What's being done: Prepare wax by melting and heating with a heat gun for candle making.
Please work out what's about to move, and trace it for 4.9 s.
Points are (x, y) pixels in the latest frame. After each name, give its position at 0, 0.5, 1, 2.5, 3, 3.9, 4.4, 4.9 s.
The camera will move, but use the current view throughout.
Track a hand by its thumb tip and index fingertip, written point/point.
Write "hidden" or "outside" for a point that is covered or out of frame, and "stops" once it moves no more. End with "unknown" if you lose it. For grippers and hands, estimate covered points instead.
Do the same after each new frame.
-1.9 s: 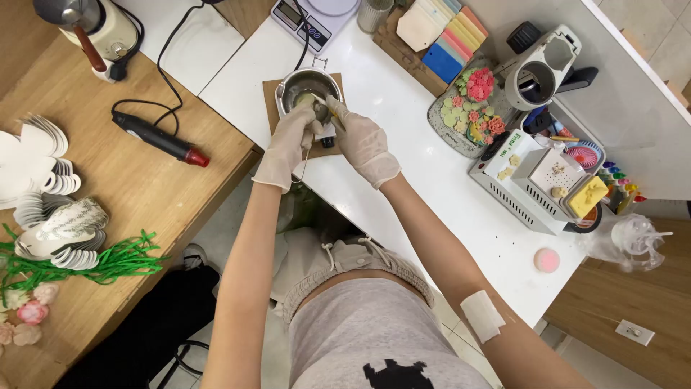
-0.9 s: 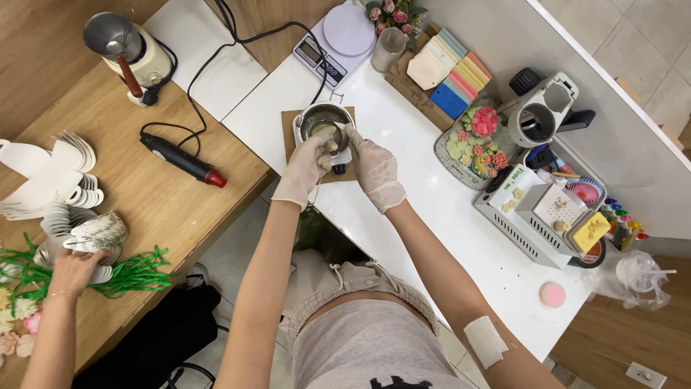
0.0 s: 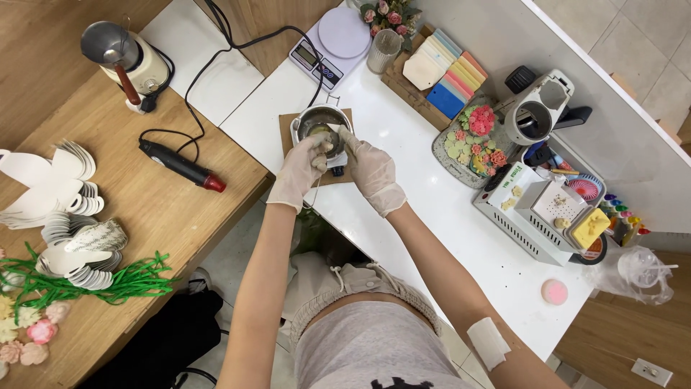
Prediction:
yellow-handled scraper: (340, 131) (342, 136) (348, 138) (368, 165) (387, 206) (341, 251) (431, 145) (400, 116)
left hand: (319, 136)/(328, 135) (315, 134)/(325, 132) (313, 134)/(329, 126) (333, 174)/(314, 180) (314, 203)/(309, 206) (331, 231)/(327, 226) (337, 236)/(333, 234) (336, 239)/(332, 234)
right hand: (350, 148)/(342, 126) (348, 152)/(344, 134) (352, 152)/(350, 132) (367, 175)/(368, 158) (390, 214)/(389, 205) (343, 252)/(333, 246) (430, 151)/(429, 145) (404, 120)/(402, 111)

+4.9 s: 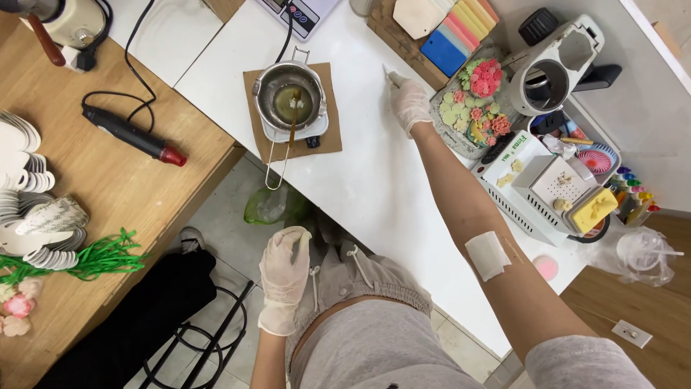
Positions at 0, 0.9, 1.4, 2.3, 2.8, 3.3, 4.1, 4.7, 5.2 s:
yellow-handled scraper: (391, 79) (371, 155) (378, 149) (369, 168) (378, 144) (387, 138) (357, 199) (357, 222) (340, 215)
left hand: (306, 239)/(301, 235) (311, 245)/(307, 243) (311, 250)/(308, 249) (318, 248)/(313, 246) (307, 251)/(305, 248) (318, 243)/(314, 239) (318, 244)/(313, 236) (325, 234)/(307, 198) (322, 246)/(299, 210)
right hand: (395, 84)/(394, 72) (381, 159)/(359, 147) (386, 159)/(369, 139) (374, 176)/(356, 160) (386, 157)/(375, 136) (391, 148)/(385, 133) (366, 209)/(355, 191) (358, 236)/(358, 212) (335, 223)/(340, 205)

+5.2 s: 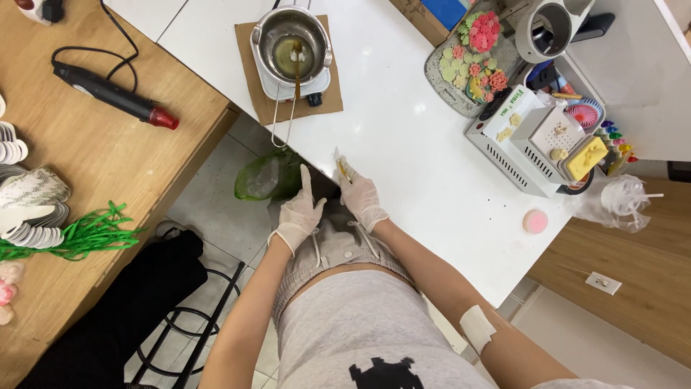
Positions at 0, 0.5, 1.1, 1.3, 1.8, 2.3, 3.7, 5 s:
yellow-handled scraper: (342, 168) (350, 164) (341, 169) (343, 155) (317, 73) (306, 65) (326, 75) (327, 89)
left hand: (323, 202)/(299, 165) (341, 186)/(320, 153) (342, 186)/(324, 149) (346, 171)/(325, 134) (292, 75)/(301, 51) (282, 58)/(282, 61) (273, 93)/(274, 100) (281, 99)/(302, 114)
right hand: (338, 174)/(341, 158) (353, 173)/(349, 157) (339, 174)/(340, 164) (346, 164)/(343, 148) (321, 83)/(319, 56) (312, 85)/(306, 55) (329, 89)/(333, 64) (333, 95)/(325, 99)

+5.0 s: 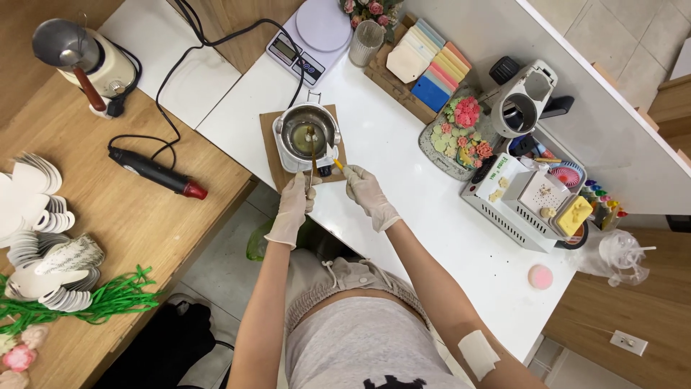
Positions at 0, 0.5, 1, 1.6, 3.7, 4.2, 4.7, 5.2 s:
black heat gun with red nozzle: (157, 173) (157, 173) (157, 173) (157, 173) (157, 173) (146, 185) (161, 206) (241, 189)
yellow-handled scraper: (339, 164) (366, 205) (476, 238) (471, 230) (450, 246) stops
steel melting pot with wire handle: (308, 133) (307, 130) (298, 145) stops
left hand: (299, 172)/(317, 183) (296, 172)/(313, 182) (283, 209)/(274, 212) (332, 273)/(300, 276) (191, 228)/(188, 246) (148, 169)/(125, 190) (181, 203)/(162, 198) (251, 194)/(208, 158)
right hand: (344, 168)/(337, 170) (371, 209)/(362, 213) (474, 243)/(479, 239) (469, 235)/(475, 222) (320, 172)/(326, 146) (293, 165)/(296, 137) (275, 192)/(275, 175) (217, 201)/(230, 163)

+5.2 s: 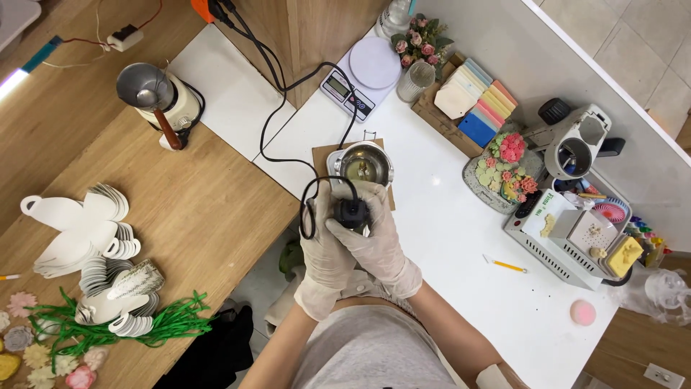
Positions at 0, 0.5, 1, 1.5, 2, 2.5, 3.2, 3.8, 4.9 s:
black heat gun with red nozzle: (351, 214) (420, 184) (419, 149) (439, 172) (437, 187) (413, 179) (399, 181) (395, 180) (431, 218)
left hand: (353, 217)/(323, 185) (295, 180)/(302, 150) (303, 198)/(314, 197) (316, 203)/(329, 204) (353, 222)/(365, 219) (345, 223)/(362, 222) (332, 227)/(348, 222) (321, 229)/(337, 222) (370, 217)/(384, 215)
right hand: (332, 225)/(343, 190) (406, 168)/(447, 144) (445, 113)/(456, 121) (460, 134)/(473, 146) (459, 167)/(473, 168) (431, 152)/(432, 160) (405, 159)/(410, 160) (398, 163)/(407, 161) (477, 229)/(465, 228)

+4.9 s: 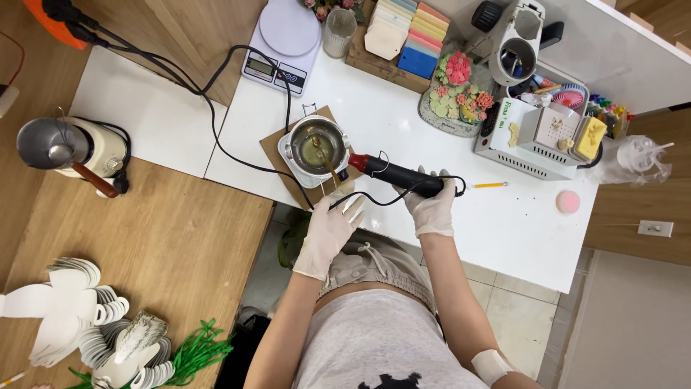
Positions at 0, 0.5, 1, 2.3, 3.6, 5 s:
black heat gun with red nozzle: (397, 175) (393, 177) (397, 179) (390, 188) (396, 175) (395, 183)
left hand: (335, 196)/(349, 189) (334, 197)/(346, 184) (334, 198)/(346, 185) (322, 199)/(329, 180) (335, 208)/(353, 202) (337, 208)/(352, 203)
right hand: (445, 172)/(433, 174) (440, 174)/(427, 176) (441, 179)/(429, 179) (434, 188)/(419, 190) (441, 177)/(423, 178) (439, 183)/(422, 185)

